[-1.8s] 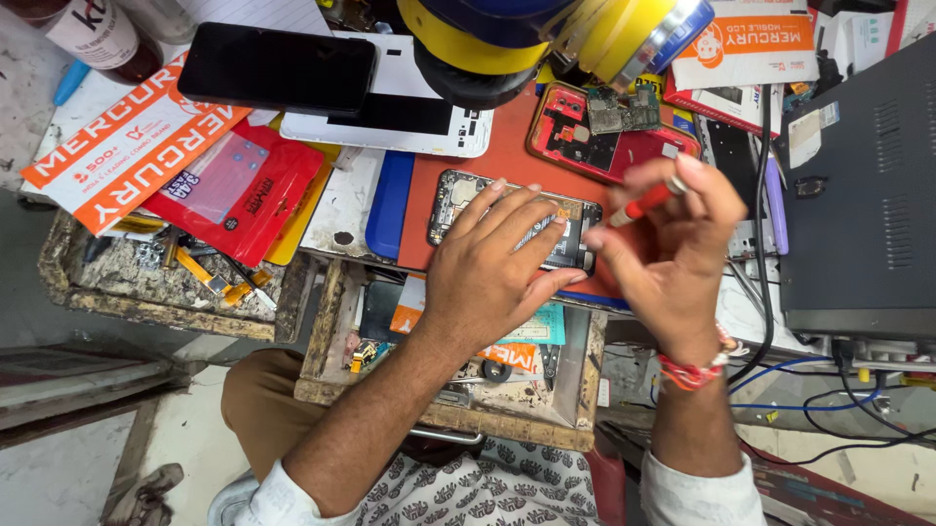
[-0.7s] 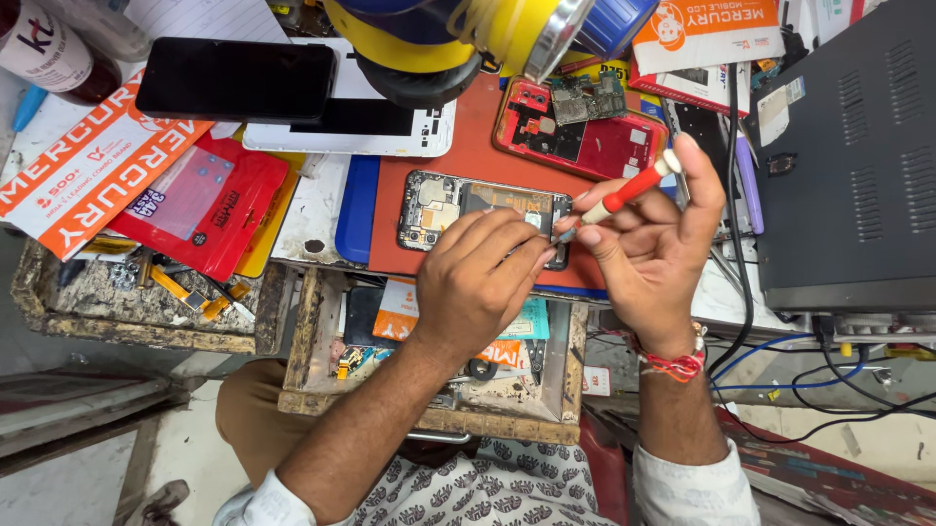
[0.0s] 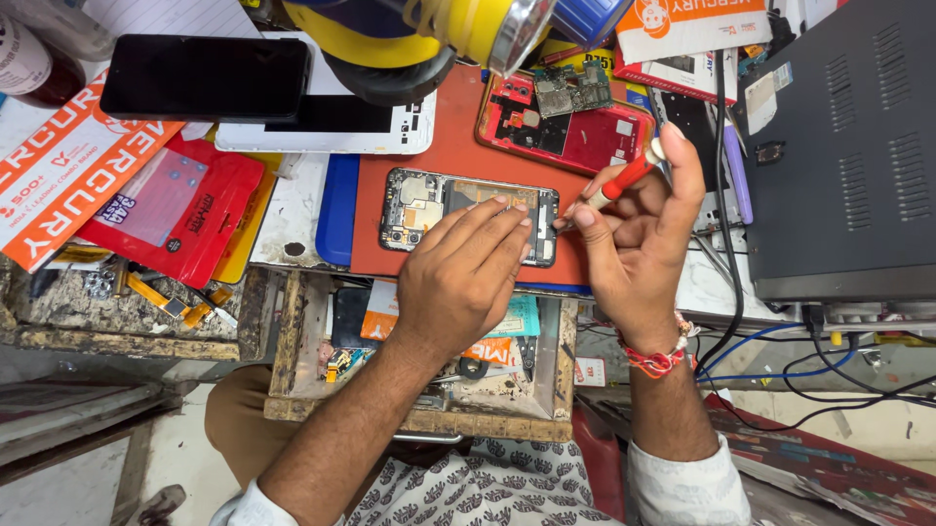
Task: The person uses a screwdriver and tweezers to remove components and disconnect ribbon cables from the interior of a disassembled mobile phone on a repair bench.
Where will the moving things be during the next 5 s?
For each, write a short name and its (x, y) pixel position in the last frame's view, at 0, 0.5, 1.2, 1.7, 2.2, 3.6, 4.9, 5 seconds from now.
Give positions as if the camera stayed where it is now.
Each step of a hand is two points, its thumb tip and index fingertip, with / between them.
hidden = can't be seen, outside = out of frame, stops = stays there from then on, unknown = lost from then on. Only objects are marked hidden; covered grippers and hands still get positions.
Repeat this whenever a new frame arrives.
red and white precision screwdriver: (622, 181) (598, 203) (607, 188) (600, 196) (637, 183) (597, 228) (581, 241) (566, 236)
left hand: (516, 252)/(525, 222) (514, 254)/(524, 224) (522, 254)/(524, 225) (522, 253)/(525, 225) (530, 249)/(528, 222) (537, 273)/(535, 248) (528, 268)/(532, 244) (524, 265)/(536, 242)
right hand: (579, 206)/(667, 143) (567, 234)/(634, 177) (579, 217)/(651, 161) (554, 235)/(638, 166) (591, 208)/(689, 156) (561, 244)/(624, 200) (551, 243)/(614, 211) (561, 258)/(591, 215)

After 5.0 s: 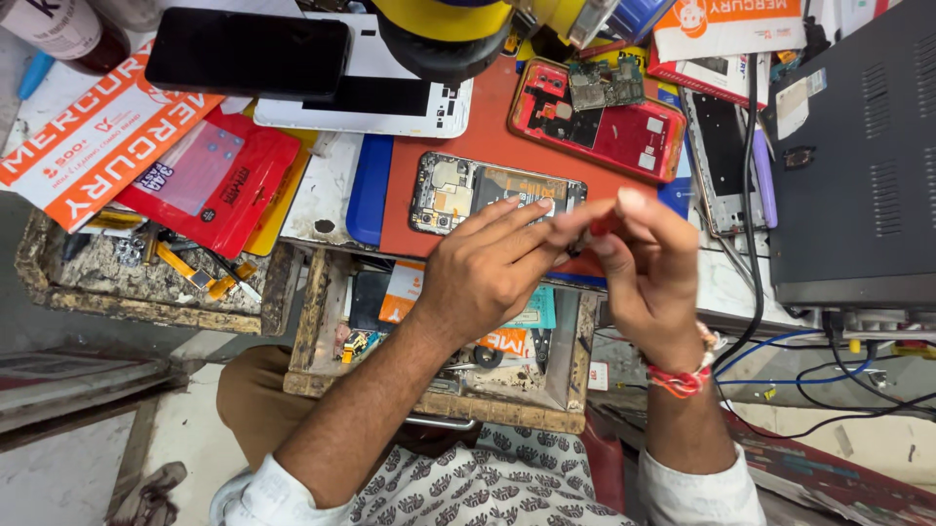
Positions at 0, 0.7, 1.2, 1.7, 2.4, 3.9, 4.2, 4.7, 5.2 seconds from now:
red and white precision screwdriver: (601, 228) (589, 240) (620, 227) (631, 224) (628, 233) (729, 179) (743, 186) (636, 240) (650, 226)
opened phone with exposed battery and circuits: (499, 202) (501, 201) (506, 201) (508, 207) (504, 201) (525, 212) (505, 214) (417, 193) (414, 193)
left hand: (553, 256)/(567, 234) (557, 260)/(556, 248) (560, 265)/(570, 241) (566, 255)/(571, 235) (577, 266)/(581, 247) (600, 278)/(610, 257) (592, 279)/(600, 259) (477, 226)/(484, 214) (454, 238)/(464, 228)
right hand: (593, 251)/(630, 207) (583, 258)/(611, 224) (573, 266)/(657, 215) (604, 242)/(667, 194) (585, 260)/(663, 218) (690, 197)/(806, 140) (712, 220)/(770, 159) (622, 292)/(630, 278) (646, 294)/(661, 276)

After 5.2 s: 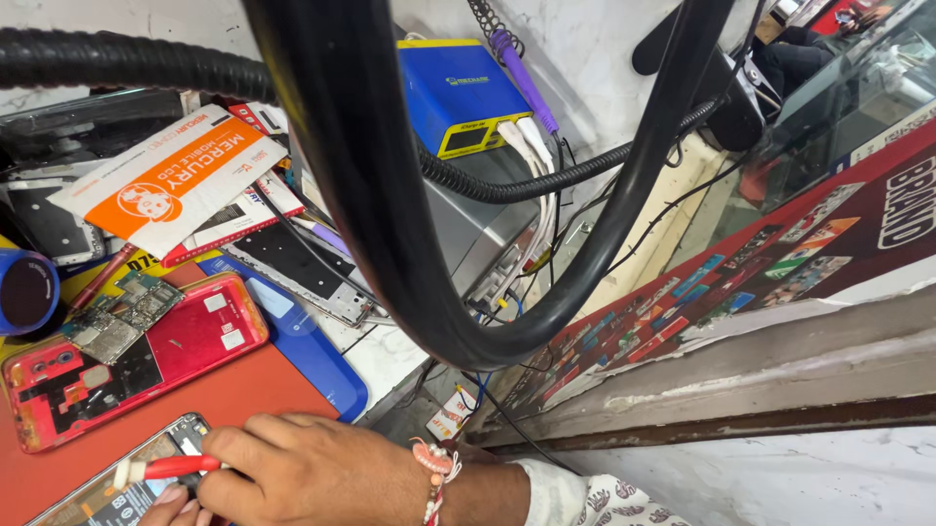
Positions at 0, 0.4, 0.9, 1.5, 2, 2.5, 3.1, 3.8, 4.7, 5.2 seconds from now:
red and white precision screwdriver: (175, 466) (178, 461) (195, 434) (218, 410) (262, 339) (262, 368) (186, 384) (180, 411) (183, 420) (162, 428)
opened phone with exposed battery and circuits: (129, 488) (134, 485) (123, 525) (134, 511) (126, 517) (126, 517) (131, 524) outside outside outside
left hand: (205, 485)/(209, 464) (201, 497)/(212, 473) (207, 525)/(187, 500) (180, 508)/(160, 499) (154, 381)/(157, 369) (138, 390)/(142, 372) (242, 507)/(149, 477) (241, 511)/(158, 487) (243, 513)/(158, 498) (237, 516)/(154, 496)
right hand: (237, 509)/(236, 480) (236, 503)/(242, 477) (222, 484)/(213, 472) (240, 455)/(209, 449) (260, 403)/(231, 365) (252, 414)/(272, 317) (185, 426)/(185, 341) (175, 450)/(163, 380) (192, 435)/(178, 397) (181, 446)/(152, 410)

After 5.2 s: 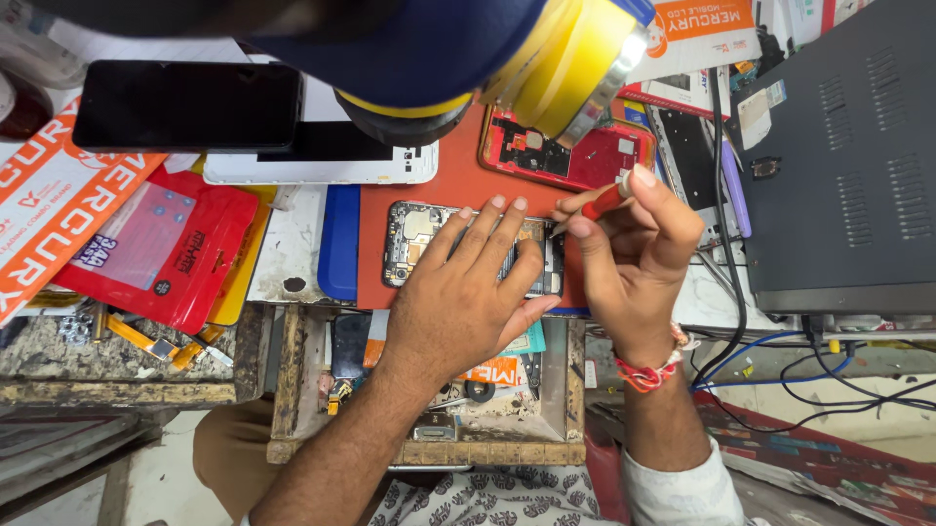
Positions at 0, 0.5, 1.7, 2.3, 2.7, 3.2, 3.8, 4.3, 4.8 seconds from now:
red and white precision screwdriver: (598, 203) (596, 210) (599, 190) (610, 188) (613, 211) (742, 191) (686, 195) (565, 189) (644, 196)
left hand: (557, 307)/(526, 242) (544, 298)/(539, 254) (542, 294)/(537, 252) (541, 296)/(536, 253) (527, 272)/(521, 261) (527, 236)/(548, 213) (557, 249)/(544, 213) (540, 325)/(513, 270) (539, 326)/(524, 253)
right hand: (570, 226)/(639, 186) (557, 218)/(633, 179) (550, 221)/(629, 159) (580, 214)/(657, 163) (588, 229)/(686, 168) (693, 191)/(829, 187) (639, 207)/(759, 174) (563, 240)/(554, 237) (596, 214)/(706, 155)

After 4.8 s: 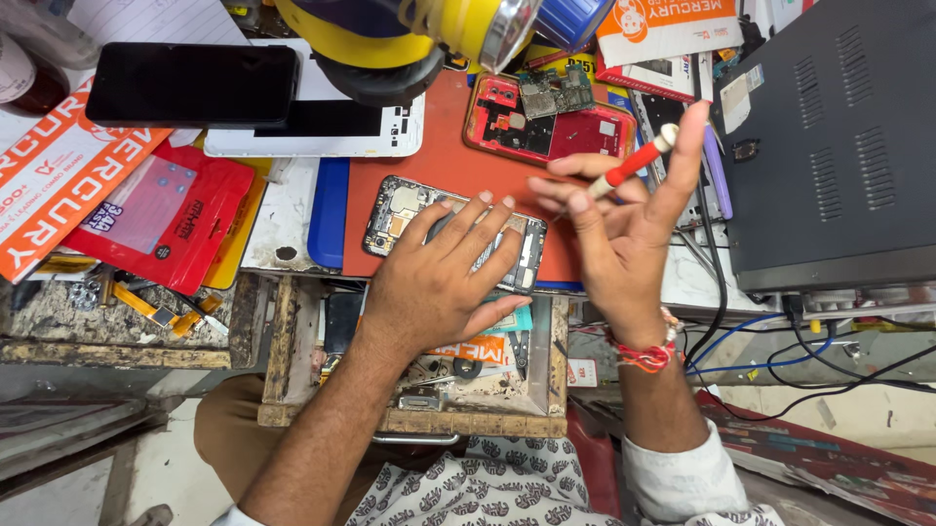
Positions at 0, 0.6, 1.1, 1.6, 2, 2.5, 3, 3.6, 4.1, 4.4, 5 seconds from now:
red and white precision screwdriver: (623, 171) (592, 173) (560, 189) (575, 192) (575, 193) (581, 186) (582, 183) (570, 211) (635, 153) (617, 161) (616, 163)
left hand: (525, 304)/(510, 231) (525, 306)/(510, 233) (525, 305)/(507, 235) (523, 305)/(507, 234) (524, 305)/(506, 233) (525, 305)/(506, 233) (523, 307)/(504, 235) (510, 263)/(497, 223) (499, 244)/(486, 244) (535, 211)/(523, 195) (542, 171)/(561, 142)
right hand: (578, 190)/(681, 129) (551, 194)/(636, 128) (538, 219)/(574, 160) (539, 251)/(601, 175) (565, 230)/(608, 165) (546, 229)/(621, 155) (547, 231)/(617, 157) (541, 235)/(595, 184) (612, 190)/(604, 168) (596, 197)/(590, 171) (597, 198)/(585, 181)

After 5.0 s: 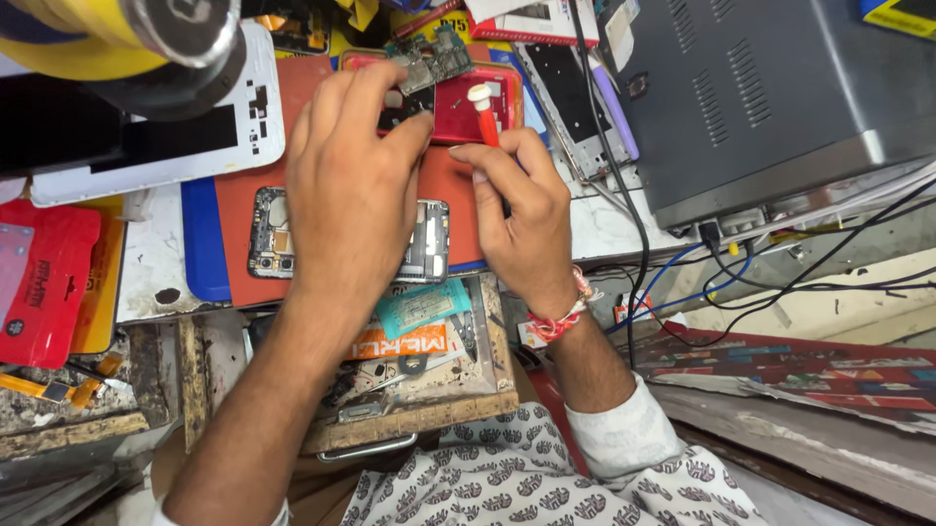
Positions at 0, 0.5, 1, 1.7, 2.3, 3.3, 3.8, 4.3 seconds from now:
red and white precision screwdriver: (487, 127) (438, 163) (435, 167) (411, 178) (443, 168) (440, 200) (437, 187) (446, 168)
opened phone with exposed battery and circuits: (348, 237) (344, 247) (338, 251) (354, 244) (380, 239) (358, 243) (350, 244) (352, 259)
left hand: (411, 153)/(422, 117) (394, 290)/(371, 223) (392, 291)/(372, 227) (395, 285)/(381, 222) (404, 286)/(398, 226) unknown
right hand: (479, 168)/(460, 153) (444, 216)/(432, 209) (443, 217)/(433, 216) (430, 218)/(437, 209) (452, 227)/(460, 200) (451, 260)/(456, 258) (449, 251)/(451, 248) (467, 223)/(461, 212)

